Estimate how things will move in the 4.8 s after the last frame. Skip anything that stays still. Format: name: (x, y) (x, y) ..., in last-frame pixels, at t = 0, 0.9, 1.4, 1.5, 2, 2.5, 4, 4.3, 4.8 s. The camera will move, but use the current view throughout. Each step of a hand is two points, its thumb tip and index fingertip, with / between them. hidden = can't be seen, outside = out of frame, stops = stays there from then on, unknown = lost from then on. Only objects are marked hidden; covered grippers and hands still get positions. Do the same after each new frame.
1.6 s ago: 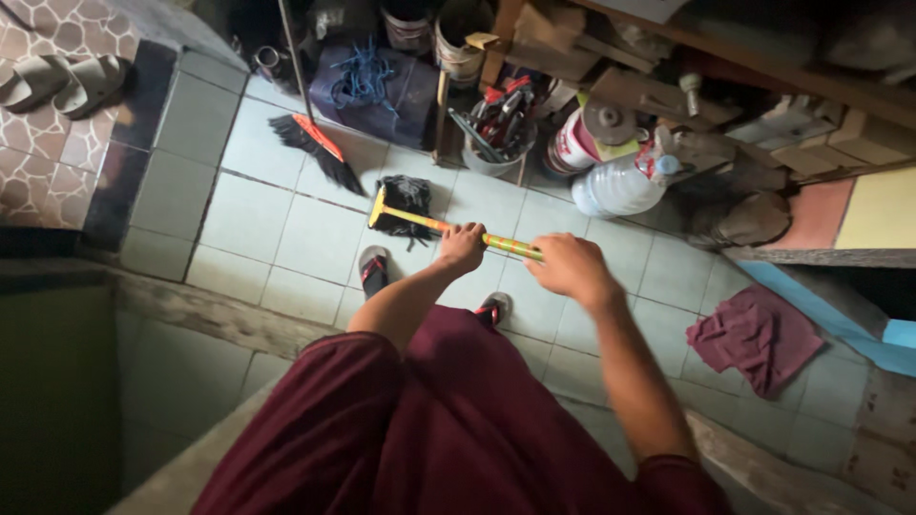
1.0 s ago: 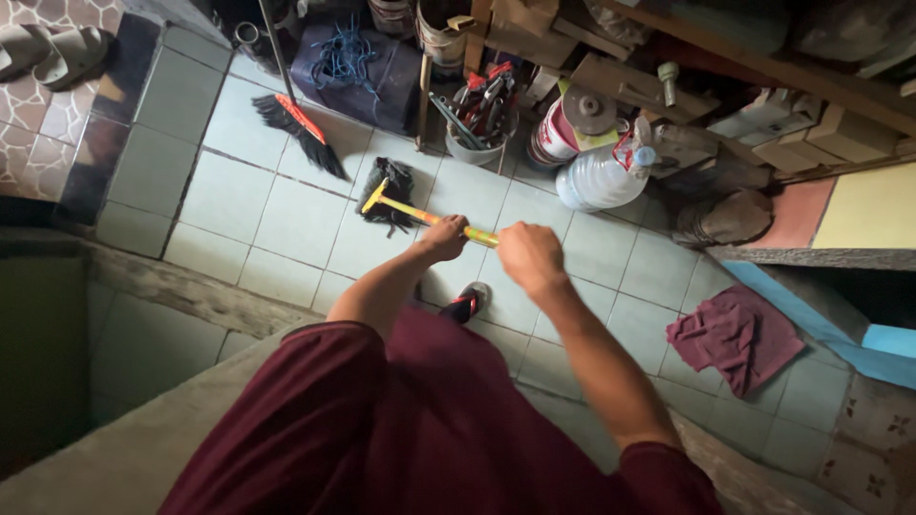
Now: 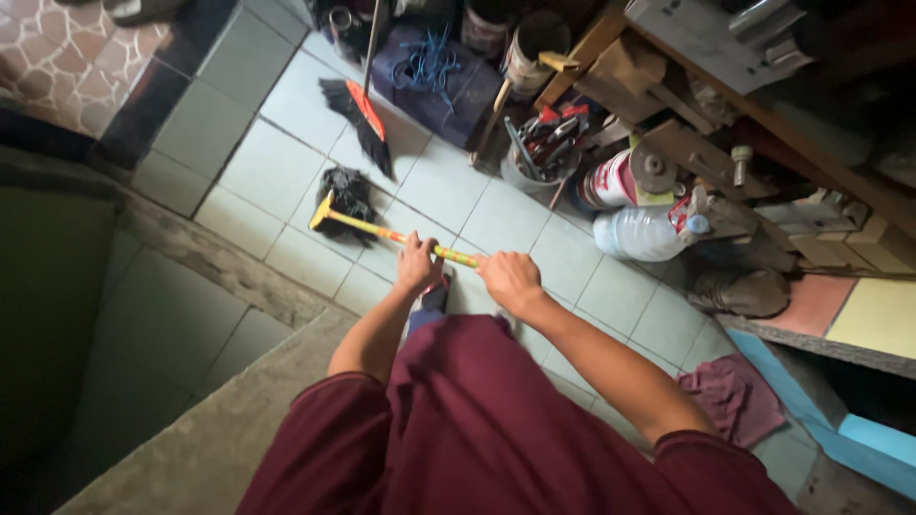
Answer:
yellow-handled mop: (396, 237) (482, 283) (445, 260) (433, 245) (368, 226) (391, 237) (341, 200) (369, 227) (373, 244)
left hand: (443, 257)/(438, 243) (513, 305)/(502, 296) (492, 280)/(483, 268) (485, 269)/(474, 258) (412, 251)/(407, 233) (432, 263)/(434, 241) (408, 196)/(402, 198) (421, 241)/(407, 214) (417, 250)/(394, 253)
right hand: (478, 272)/(486, 268) (569, 337)/(559, 321) (534, 297)/(527, 288) (528, 284)/(518, 273) (441, 259)/(443, 253) (471, 277)/(473, 269) (433, 214)/(440, 212) (474, 268)/(472, 257) (463, 301)/(451, 282)

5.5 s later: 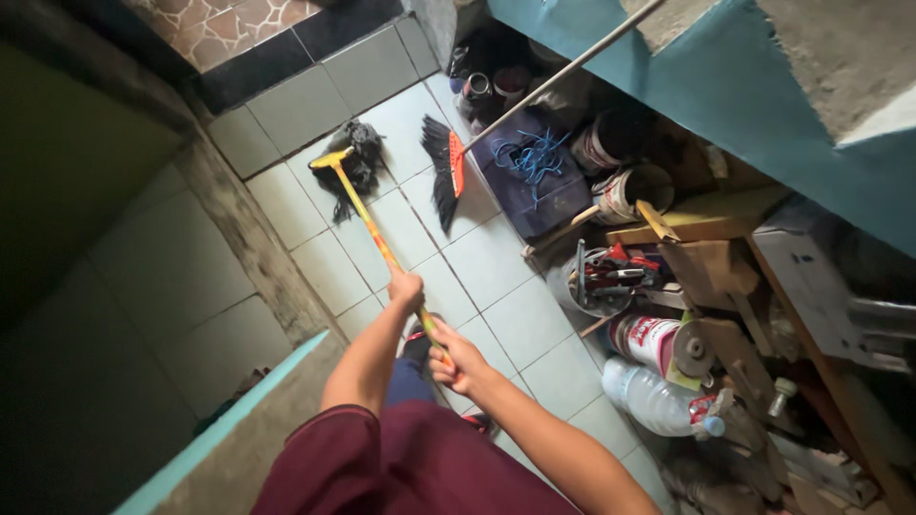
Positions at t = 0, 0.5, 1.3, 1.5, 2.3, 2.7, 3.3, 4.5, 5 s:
yellow-handled mop: (378, 239) (370, 236) (446, 303) (447, 303) (397, 234) (419, 274) (466, 345) (433, 302) (488, 342)
left hand: (410, 276)/(383, 259) (402, 266)/(373, 247) (477, 341)/(452, 318) (475, 340)/(453, 318) (418, 266)/(401, 246) (443, 305)/(420, 281) (496, 374)/(485, 373) (450, 335)/(460, 321) (522, 371)/(519, 364)
right hand: (436, 332)/(430, 317) (433, 315)/(425, 309) (512, 408)/(505, 406) (508, 406)/(503, 404) (436, 317)/(431, 300) (466, 368)/(458, 350) (527, 450)/(515, 430) (492, 395)/(482, 384) (564, 449)/(564, 432)

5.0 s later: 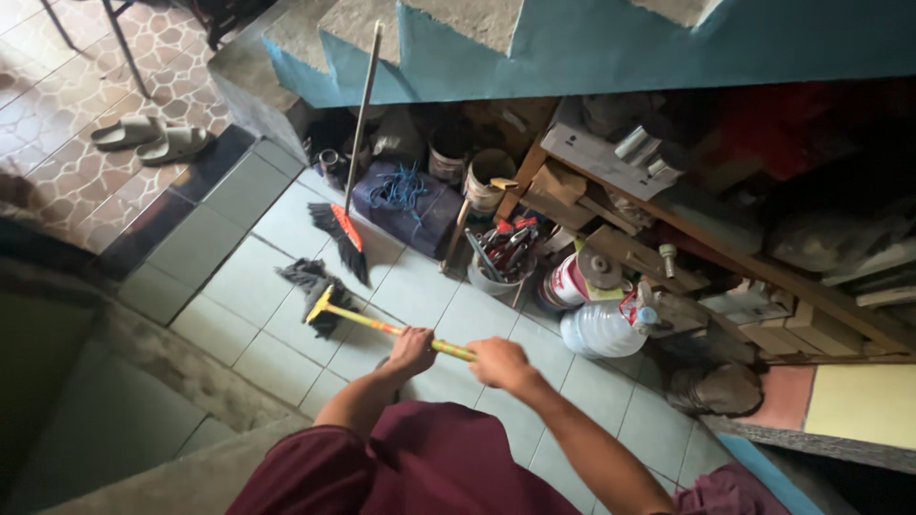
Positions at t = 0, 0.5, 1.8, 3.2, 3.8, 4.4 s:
yellow-handled mop: (386, 328) (359, 340) (331, 318) (353, 321) (298, 325) (348, 336)
left hand: (436, 342)/(433, 338) (416, 350)/(410, 356) (385, 335)/(385, 324) (410, 324)/(400, 327) (361, 350)/(354, 333) (413, 356)/(415, 347)
right hand: (471, 369)/(469, 359) (435, 360)/(424, 353) (420, 343)/(400, 330) (419, 326)/(416, 321) (375, 348)/(373, 344) (439, 372)/(436, 365)

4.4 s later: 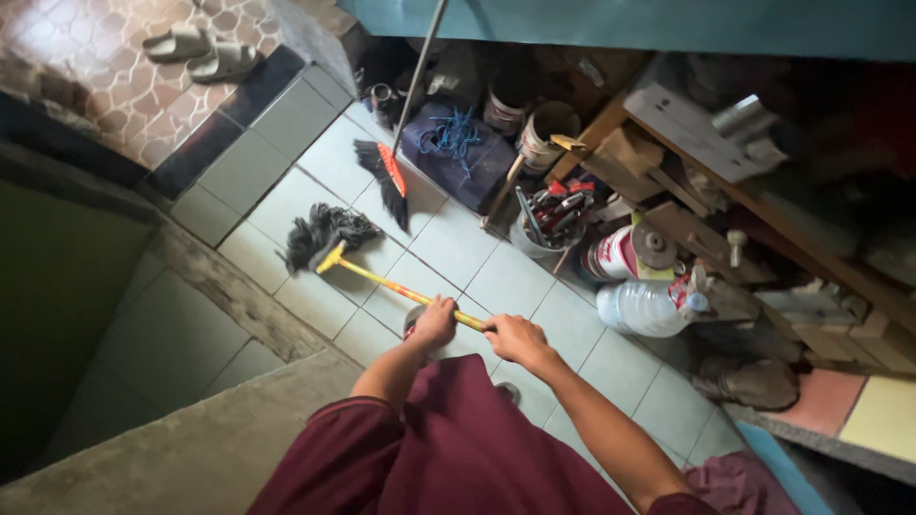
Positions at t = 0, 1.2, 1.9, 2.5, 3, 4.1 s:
yellow-handled mop: (396, 288) (397, 290) (365, 272) (438, 308) (432, 297) (338, 258)
left hand: (457, 314)/(459, 305) (454, 319)/(455, 311) (425, 301)/(419, 272) (497, 338)/(496, 325) (480, 327)/(475, 317) (388, 290)/(388, 278)
right hand: (487, 336)/(483, 328) (477, 331)/(481, 325) (450, 313)/(450, 305) (542, 356)/(541, 343) (524, 342)/(521, 333) (405, 307)/(403, 301)

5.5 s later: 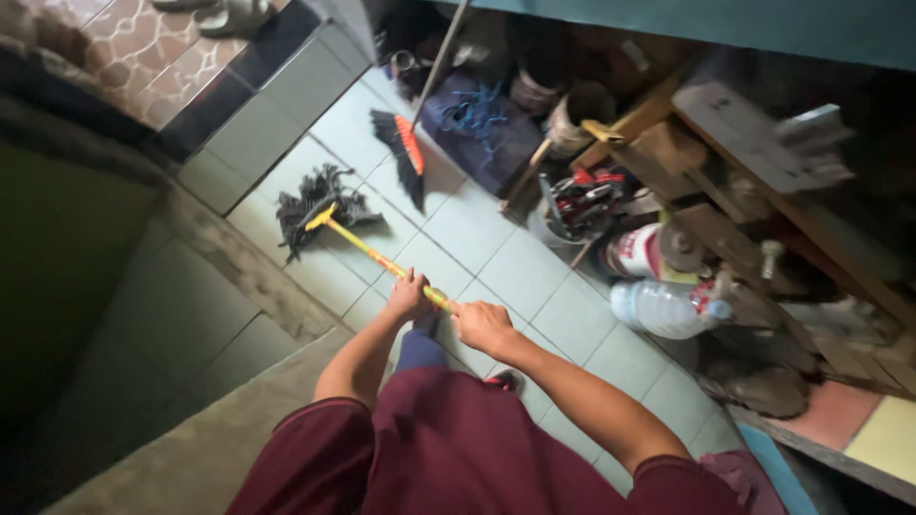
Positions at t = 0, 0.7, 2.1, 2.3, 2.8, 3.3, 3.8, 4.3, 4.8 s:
yellow-handled mop: (382, 262) (353, 252) (379, 234) (375, 235) (424, 272) (430, 287) (436, 288) (428, 284) (368, 238)
left hand: (431, 306)/(427, 284) (406, 291)/(393, 266) (422, 275)/(408, 242) (411, 278)/(404, 246) (466, 307)/(466, 288) (488, 312)/(478, 309) (499, 314)/(484, 314) (482, 316)/(471, 313) (410, 278)/(406, 255)
right hand: (454, 320)/(452, 312) (430, 318)/(423, 296) (442, 286)/(437, 275) (435, 297)/(428, 281) (506, 341)/(497, 325) (542, 367)/(536, 353) (547, 378)/(541, 361) (526, 363)/(520, 347) (423, 300)/(420, 286)

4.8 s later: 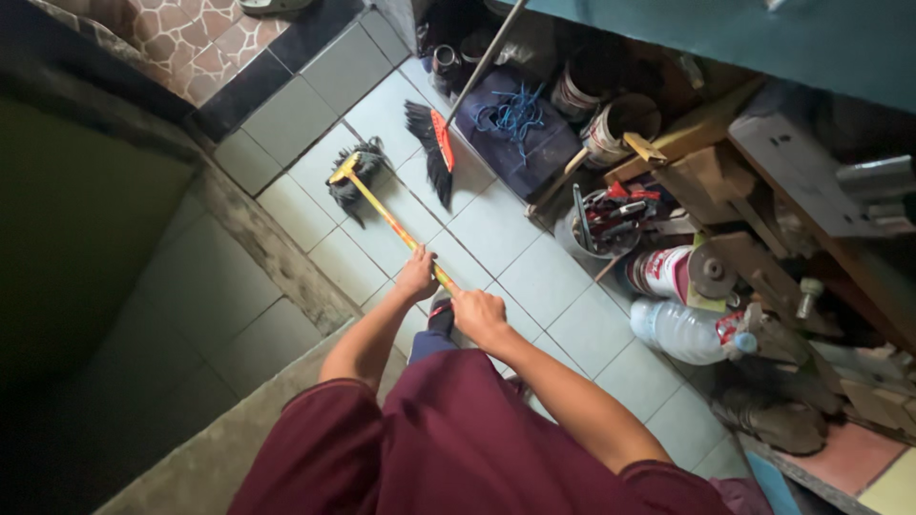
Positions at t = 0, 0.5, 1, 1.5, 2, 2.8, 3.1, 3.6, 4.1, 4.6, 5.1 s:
yellow-handled mop: (402, 235) (422, 239) (482, 303) (451, 276) (406, 212) (418, 224) (424, 227) (471, 298) (486, 305) (429, 246) (431, 261)
left hand: (439, 277)/(437, 254) (451, 283)/(462, 256) (516, 347)/(516, 344) (485, 318)/(484, 313) (439, 251)/(445, 244) (454, 275)/(463, 250) (453, 278)/(463, 249) (501, 334)/(504, 324) (538, 370)/(529, 364) (473, 297)/(470, 292) (482, 310)/(479, 307)
right hand: (454, 302)/(451, 288) (483, 310)/(481, 294) (563, 398)/(556, 377) (515, 358)/(508, 341) (456, 284)/(451, 269) (481, 296)/(477, 283) (481, 306)/(474, 287) (541, 379)/(531, 362) (564, 400)/(556, 385) (487, 313)/(474, 295) (501, 334)/(487, 313)

